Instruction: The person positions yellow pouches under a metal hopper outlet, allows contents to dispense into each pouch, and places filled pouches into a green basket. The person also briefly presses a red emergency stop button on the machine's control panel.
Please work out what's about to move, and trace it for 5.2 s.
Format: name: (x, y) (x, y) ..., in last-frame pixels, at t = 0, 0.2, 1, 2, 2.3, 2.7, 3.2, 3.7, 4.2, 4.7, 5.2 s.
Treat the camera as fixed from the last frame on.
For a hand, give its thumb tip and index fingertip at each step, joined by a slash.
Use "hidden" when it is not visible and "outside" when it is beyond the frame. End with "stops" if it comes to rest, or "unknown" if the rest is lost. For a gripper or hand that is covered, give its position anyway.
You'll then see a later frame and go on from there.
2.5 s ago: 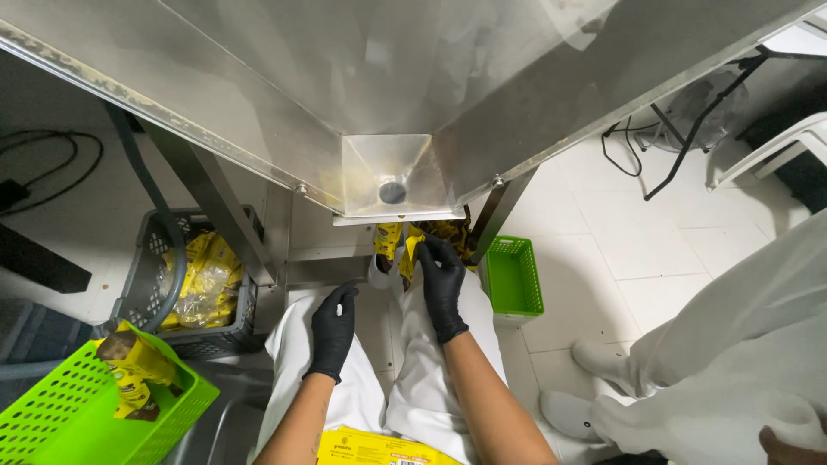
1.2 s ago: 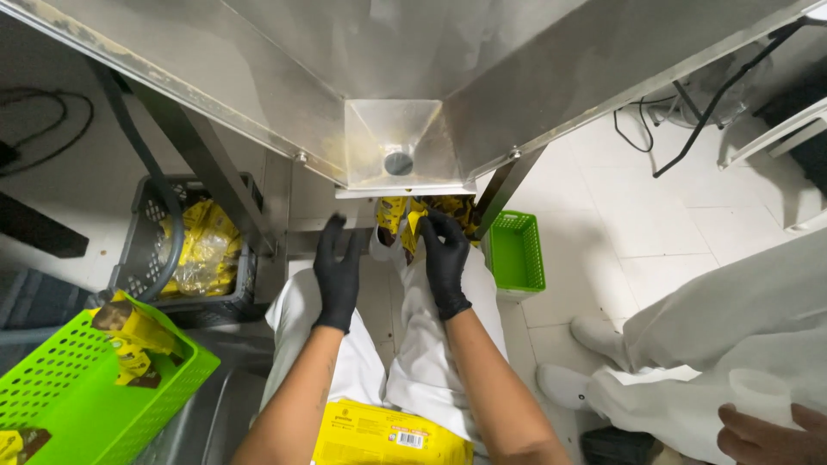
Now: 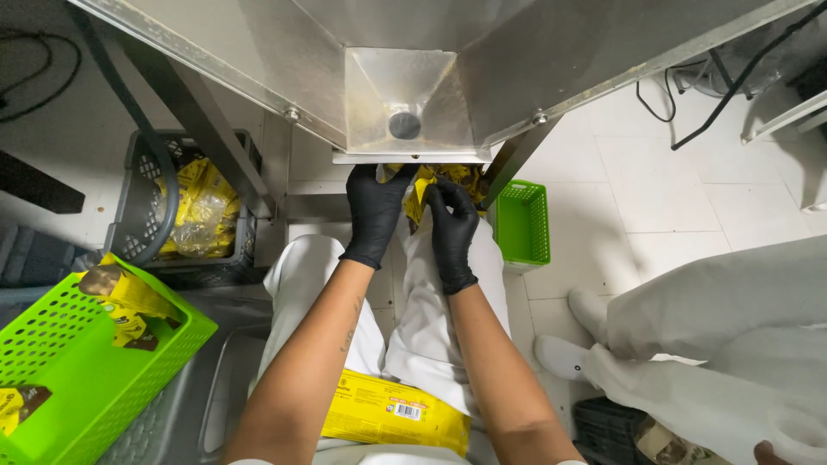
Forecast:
yellow pouch: (390, 172) (390, 171) (390, 172) (390, 173) (389, 172) (391, 171) (390, 172) (390, 172) (390, 174) (409, 176) (383, 192)
yellow pouch: (416, 196) (416, 196) (416, 197) (416, 197) (416, 197) (417, 197) (416, 197) (416, 198) (412, 207) (412, 204) (402, 245)
left hand: (420, 162)/(386, 145) (420, 160)/(388, 143) (423, 162)/(389, 144) (423, 161)/(389, 142) (422, 162)/(388, 144) (421, 162)/(388, 146) (421, 162)/(388, 147) (421, 162)/(387, 146) (423, 161)/(393, 146) (429, 172)/(410, 159) (397, 192)/(388, 174)
right hand: (429, 185)/(433, 180) (429, 185)/(433, 181) (428, 186)/(433, 180) (429, 186)/(432, 181) (428, 186)/(432, 181) (428, 187)/(433, 182) (428, 186)/(431, 181) (428, 186)/(432, 181) (433, 184)/(432, 177) (427, 183)/(426, 178) (405, 202)/(400, 197)

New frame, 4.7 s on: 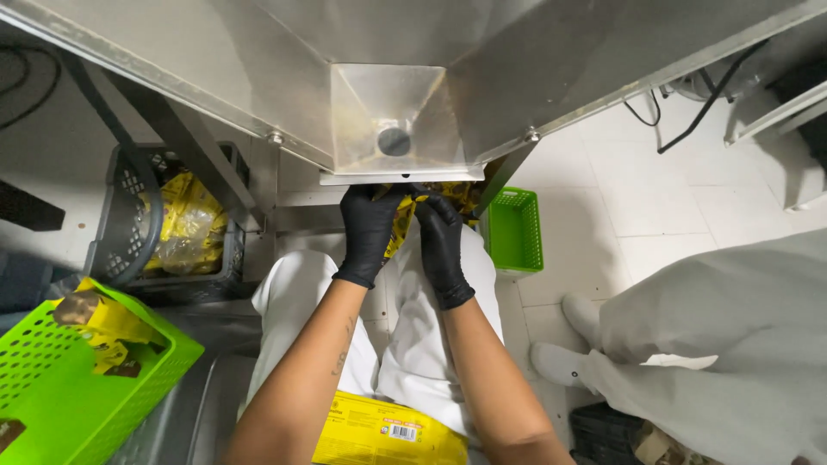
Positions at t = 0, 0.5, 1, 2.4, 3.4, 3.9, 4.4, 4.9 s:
yellow pouch: (398, 192) (373, 208) (252, 232) (126, 326) stops
yellow pouch: (402, 222) (393, 262) (392, 255) (374, 240) (389, 196) hidden hidden (386, 205)
left hand: (418, 188)/(399, 175) (387, 207)/(377, 190) (219, 205)/(221, 185) (276, 258)/(246, 252) (392, 215)/(372, 185) unknown
right hand: (417, 200)/(415, 196) (395, 218)/(390, 213) (412, 212)/(408, 209) (392, 225)/(401, 216) (401, 196)/(404, 176) (392, 334)/(378, 326) (316, 454)/(323, 418) (311, 463)/(319, 449)

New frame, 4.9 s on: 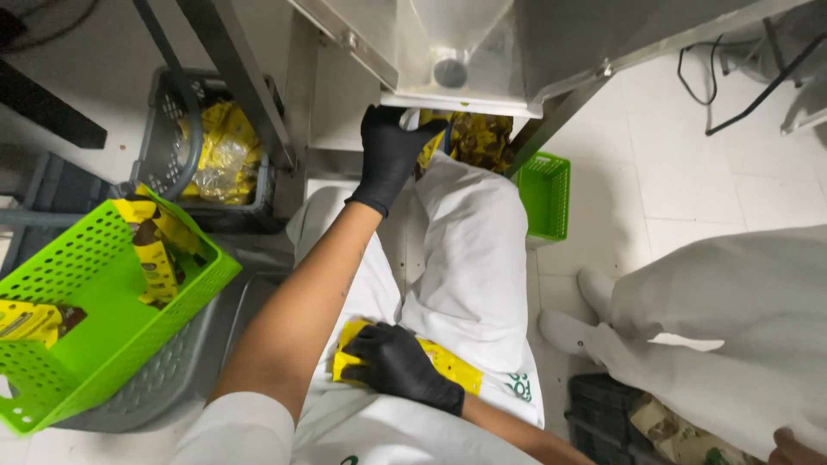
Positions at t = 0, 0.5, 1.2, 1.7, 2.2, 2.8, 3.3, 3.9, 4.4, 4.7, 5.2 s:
yellow pouch: (432, 139) (435, 138) (423, 135) (432, 127) (171, 156) outside (155, 259) stops
yellow pouch: (408, 360) (498, 250) (491, 228) (442, 175) (429, 187) (429, 192) (415, 189) (440, 147) (444, 135) stops
left hand: (444, 120)/(425, 101) (447, 115)/(428, 92) (445, 112)/(415, 89) (459, 137)/(437, 114) (178, 185)/(172, 166) outside (394, 169)/(389, 158) (431, 134)/(425, 127) (433, 151)/(434, 119) (431, 133)/(430, 107) (431, 131)/(435, 102)
right hand: (340, 369)/(347, 360) (495, 252)/(508, 231) (494, 200)/(494, 194) (461, 139)/(446, 138) (447, 156)/(438, 154) (450, 166)/(451, 170) (425, 168)/(431, 162) (457, 138)/(460, 134) (456, 149)/(473, 112) (447, 169)/(466, 121) (447, 164)/(473, 118)

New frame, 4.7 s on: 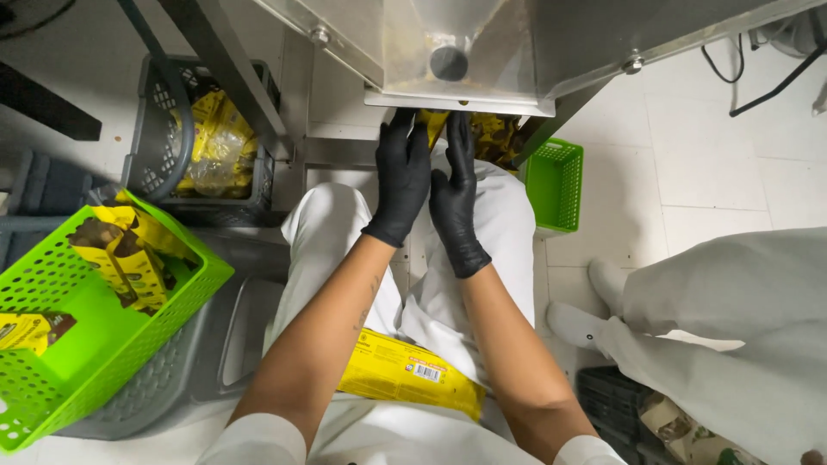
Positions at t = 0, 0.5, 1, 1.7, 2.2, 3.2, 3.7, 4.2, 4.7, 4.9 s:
yellow pouch: (433, 125) (435, 125) (430, 139) stops
left hand: (417, 130)/(414, 101) (416, 127)/(420, 96) (374, 193)/(379, 160) (364, 216)/(370, 196) (362, 218)/(367, 191) (363, 218)/(369, 193) (362, 220)/(368, 195) outside unknown
right hand: (435, 168)/(454, 116) (436, 161)/(463, 112) (434, 156)/(463, 116) (421, 144)/(459, 110) (418, 143)/(455, 109) (429, 143)/(460, 113) (425, 137)/(459, 109) (434, 141)/(462, 115) (430, 147)/(458, 112) (428, 139)/(463, 106)

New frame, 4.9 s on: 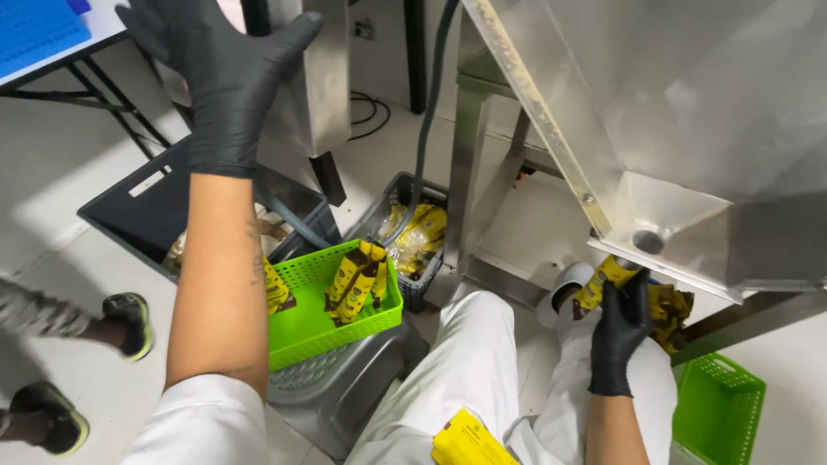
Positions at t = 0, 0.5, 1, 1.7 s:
yellow pouch: (605, 283) (600, 285) (591, 298) (628, 349)
left hand: (311, 27)/outside (554, 297)/(550, 246) (588, 320)/(587, 300) (670, 369)/(663, 339)
right hand: (608, 280)/(648, 267) (601, 287)/(634, 281) (593, 301)/(627, 289) (604, 384)/(620, 368)

